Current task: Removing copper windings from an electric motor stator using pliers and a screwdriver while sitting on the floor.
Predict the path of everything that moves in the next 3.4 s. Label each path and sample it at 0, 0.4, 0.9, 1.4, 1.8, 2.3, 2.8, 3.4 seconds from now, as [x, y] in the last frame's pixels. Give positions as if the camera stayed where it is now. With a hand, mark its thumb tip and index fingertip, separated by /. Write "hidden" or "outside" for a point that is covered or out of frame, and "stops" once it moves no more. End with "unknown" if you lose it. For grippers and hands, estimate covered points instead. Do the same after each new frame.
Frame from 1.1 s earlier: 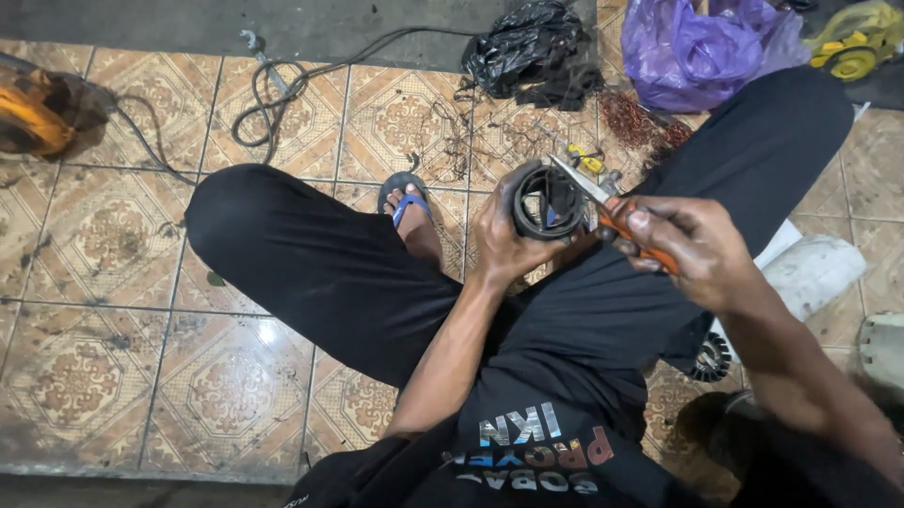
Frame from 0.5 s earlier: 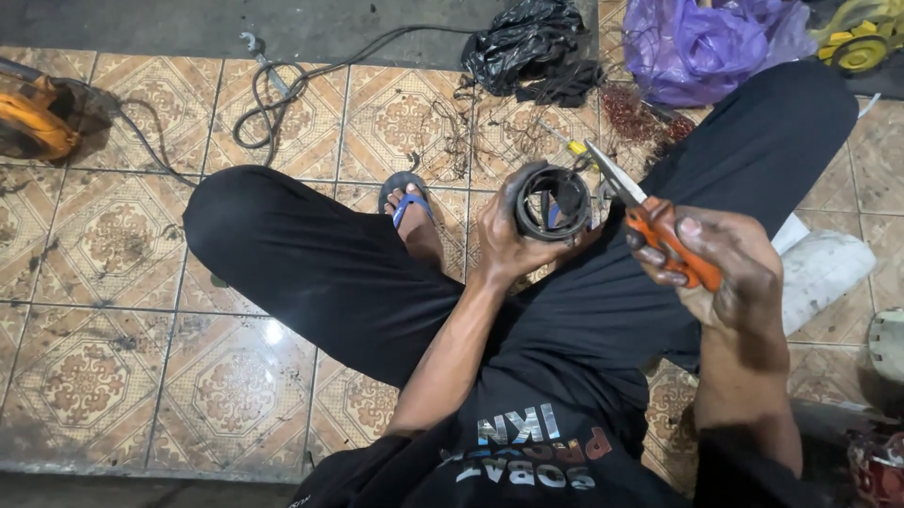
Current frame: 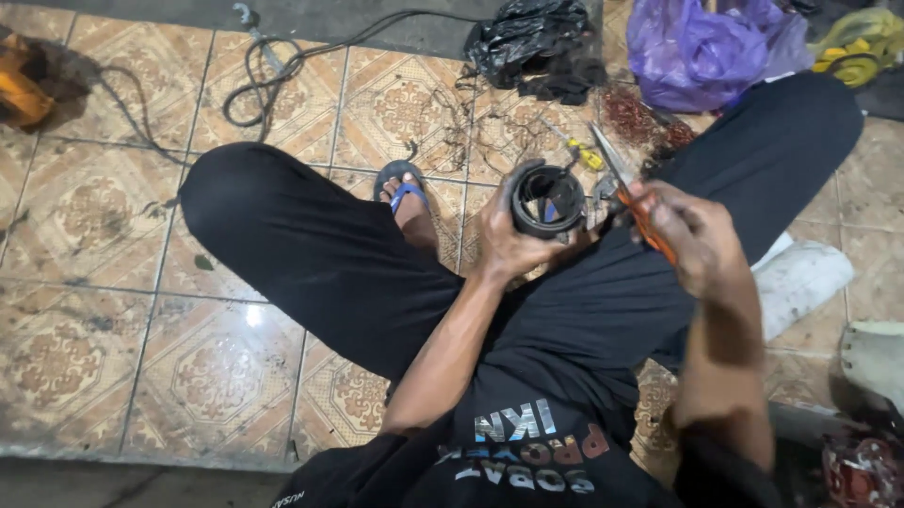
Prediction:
dark cylindrical motor stator: [547, 200] [543, 204] [554, 216] [540, 212] [542, 212] [539, 209] [556, 215] [561, 213]
orange-handled needle-nose pliers: [636, 202] [608, 252] [602, 243] [612, 240] [606, 236] [585, 232] [616, 241] [610, 242]
left hand: [578, 224]/[535, 164] [572, 231]/[521, 169] [584, 241]/[540, 183] [576, 234]/[517, 180] [573, 226]/[523, 179] [569, 229]/[522, 178] [585, 238]/[546, 177] [591, 239]/[549, 177]
right hand: [654, 208]/[629, 209] [608, 276]/[605, 254] [621, 257]/[612, 278] [614, 261]/[609, 258] [607, 254]/[612, 243] [583, 249]/[593, 248] [616, 257]/[625, 254] [610, 256]/[612, 246]

